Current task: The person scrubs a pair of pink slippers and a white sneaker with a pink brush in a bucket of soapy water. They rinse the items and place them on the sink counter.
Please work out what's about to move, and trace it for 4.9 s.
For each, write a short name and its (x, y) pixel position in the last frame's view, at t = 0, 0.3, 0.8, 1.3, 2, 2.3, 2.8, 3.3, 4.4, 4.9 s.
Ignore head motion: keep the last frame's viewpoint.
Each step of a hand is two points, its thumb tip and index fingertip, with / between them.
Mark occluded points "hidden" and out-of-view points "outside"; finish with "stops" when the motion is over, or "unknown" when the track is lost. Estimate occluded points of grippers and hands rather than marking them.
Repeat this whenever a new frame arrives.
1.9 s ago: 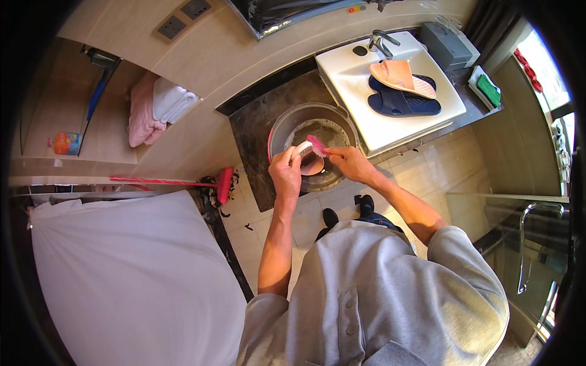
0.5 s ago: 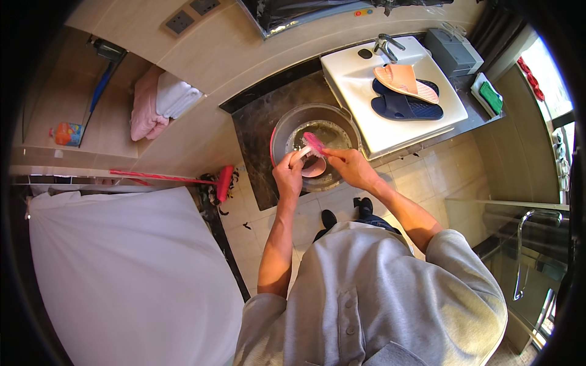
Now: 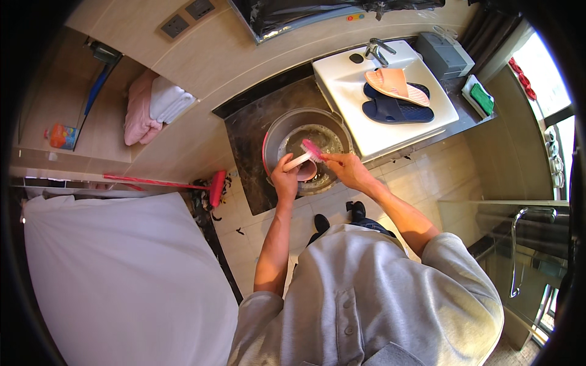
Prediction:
peach-pink slipper: (303, 166) (304, 154) (315, 156) (319, 154) (326, 149) (320, 142) (301, 134) (294, 141) (281, 147) (290, 157)
pink scrub brush: (314, 152) (320, 139) (318, 143) (335, 133) (342, 126) (348, 112) (336, 111) (291, 153) (320, 141) (307, 152)
left hand: (296, 163)/(294, 154) (295, 151)/(293, 142) (307, 151)/(306, 150) (312, 155)/(311, 154) (317, 152)/(315, 151) (323, 153)/(320, 140) (291, 156)/(286, 138) (281, 160)/(277, 156) (277, 163)/(270, 163) (274, 177)/(273, 168)
right hand: (331, 163)/(325, 156) (336, 155)/(329, 148) (334, 172)/(327, 153) (345, 150)/(341, 141) (339, 145)/(348, 126) (338, 133)/(346, 115) (336, 126)/(332, 117) (310, 166)/(305, 152) (320, 150)/(320, 144) (308, 160)/(308, 155)

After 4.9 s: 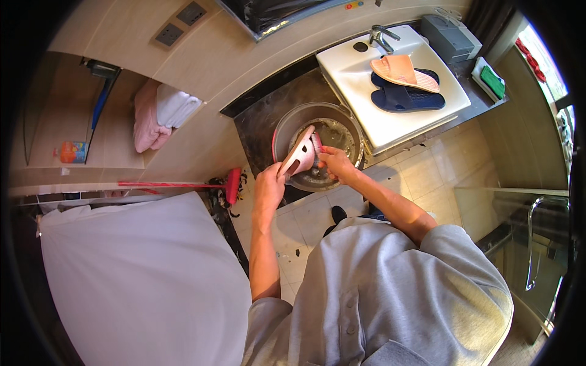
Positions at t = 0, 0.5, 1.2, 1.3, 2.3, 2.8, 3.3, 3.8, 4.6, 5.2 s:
pink scrub brush: (318, 146) (321, 135) (314, 143) (310, 145) (317, 135) (299, 147) (314, 145) (300, 143) (323, 139) (304, 144)
left hand: (286, 175)/(284, 166) (293, 167)/(292, 160) (295, 163)/(294, 166) (296, 163)/(294, 167) (294, 165)/(290, 164) (293, 166)/(292, 164) (285, 165)/(284, 158) (297, 157)/(295, 152) (297, 157)/(294, 148) (291, 158)/(290, 154)
right hand: (319, 155)/(319, 149) (327, 147)/(327, 140) (326, 155)/(323, 150) (324, 164)/(319, 158) (325, 146)/(323, 141) (314, 166)/(306, 152) (327, 154)/(320, 147) (319, 162)/(311, 148) (336, 150)/(330, 144) (321, 159)/(315, 150)

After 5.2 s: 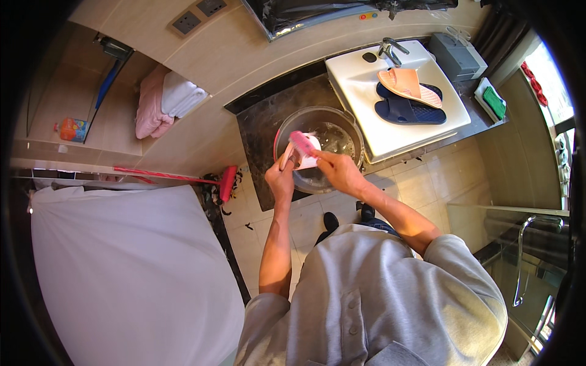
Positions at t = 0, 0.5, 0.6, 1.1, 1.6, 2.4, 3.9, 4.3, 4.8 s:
peach-pink slipper: (302, 155) (312, 161) (314, 157) (316, 148) (316, 156) (303, 158) (295, 162) (291, 159) (300, 155)
pink scrub brush: (305, 145) (313, 143) (317, 138) (310, 139) (317, 137) (309, 144) (300, 153) (315, 141) (314, 142)
left hand: (290, 159)/(290, 155) (304, 156)/(301, 148) (301, 154)/(299, 145) (309, 147)/(308, 146) (309, 152)/(309, 152) (300, 170)/(287, 134) (280, 164)/(273, 174) (277, 167)/(271, 177) (296, 172)/(290, 170)
right hand: (321, 162)/(315, 153) (330, 162)/(324, 148) (332, 155)/(327, 143) (330, 164)/(321, 146) (332, 155)/(326, 143) (326, 155)/(318, 150) (313, 167)/(307, 160) (328, 156)/(326, 151) (322, 152)/(319, 152)

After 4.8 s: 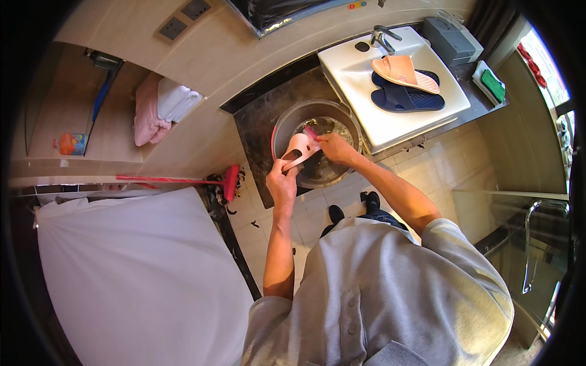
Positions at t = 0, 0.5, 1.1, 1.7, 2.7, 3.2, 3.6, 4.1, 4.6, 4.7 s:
peach-pink slipper: (299, 150) (297, 155) (297, 151) (308, 147) (305, 160) (306, 150) stops
pink scrub brush: (312, 135) (310, 144) (307, 140) (305, 152) (317, 148) (323, 127) (308, 151) (304, 138) (324, 130) (316, 132)
left hand: (296, 167)/(289, 165) (299, 170)/(291, 168) (292, 163)/(288, 168) (296, 167)/(296, 168) (301, 175)/(293, 158) (296, 169)/(294, 157) (296, 169)/(298, 160) (302, 173)/(302, 164) stops
right hand: (321, 145)/(318, 145) (322, 156)/(319, 152) (315, 161)/(314, 149) (324, 171)/(318, 160) (327, 159)/(327, 157) (330, 137)/(332, 137) (324, 163)/(322, 157) (320, 154)/(319, 147) (336, 141)/(337, 139) (333, 146)/(333, 142)

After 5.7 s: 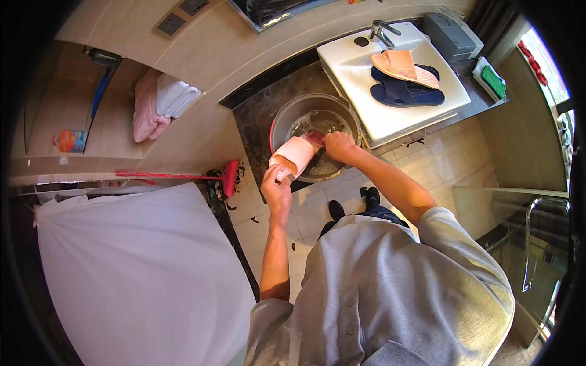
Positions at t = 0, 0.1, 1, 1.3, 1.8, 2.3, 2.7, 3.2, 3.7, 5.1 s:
peach-pink slipper: (294, 156) (294, 157) (287, 167) (286, 167) (288, 166) (315, 145) (322, 145) (312, 150) (311, 149) (302, 145)
pink scrub brush: (317, 139) (318, 139) (298, 149) (299, 145) (318, 116) (346, 107) (363, 126) (322, 146) (309, 142) (334, 144)
left hand: (286, 177)/(282, 165) (284, 179)/(281, 167) (282, 204)/(270, 196) (282, 205)/(271, 197) (275, 205)/(264, 194) (272, 167)/(266, 148) (323, 162)/(335, 166) (312, 157)/(317, 158) (313, 157)/(318, 158) (296, 157)/(294, 151)
right hand: (326, 144)/(328, 145) (326, 145)/(329, 146) (319, 158)/(309, 148) (317, 158)/(307, 149) (325, 130)/(331, 118) (350, 127)/(351, 130) (346, 148)/(356, 147) (335, 154)/(335, 149) (318, 159)/(320, 155) (357, 149)/(349, 150)

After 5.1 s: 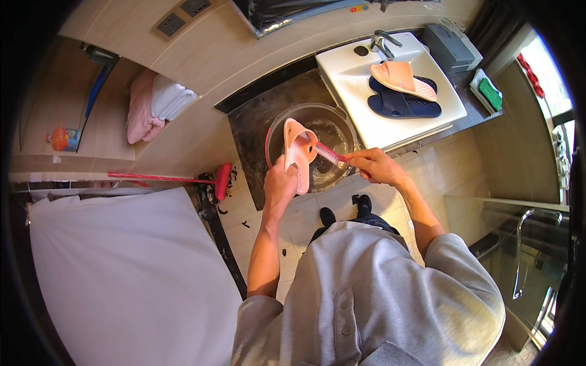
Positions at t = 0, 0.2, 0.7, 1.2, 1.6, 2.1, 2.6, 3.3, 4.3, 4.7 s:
peach-pink slipper: (299, 154) (295, 153) (291, 151) (283, 151) (284, 152) (288, 153) (354, 100) (368, 103) stops
pink scrub brush: (331, 155) (338, 149) (319, 156) (320, 151) (306, 147) (314, 146) (387, 128) (326, 151) (314, 141) (326, 139)
left hand: (292, 165)/(290, 160) (289, 165)/(286, 157) (286, 172)/(283, 156) (280, 173)/(275, 161) (285, 172)/(278, 159) (286, 170)/(283, 161) (357, 112)/(341, 110) (264, 200)/(261, 194) (286, 212)/(285, 209) (283, 194)/(285, 191)
right hand: (354, 161)/(345, 160) (356, 160)/(347, 158) (343, 169)/(333, 165) (345, 170)/(336, 159) (328, 166)/(319, 158) (338, 166)/(328, 159) (398, 155)/(390, 143) (346, 170)/(340, 160) (335, 153)/(327, 151) (343, 153)/(337, 153)

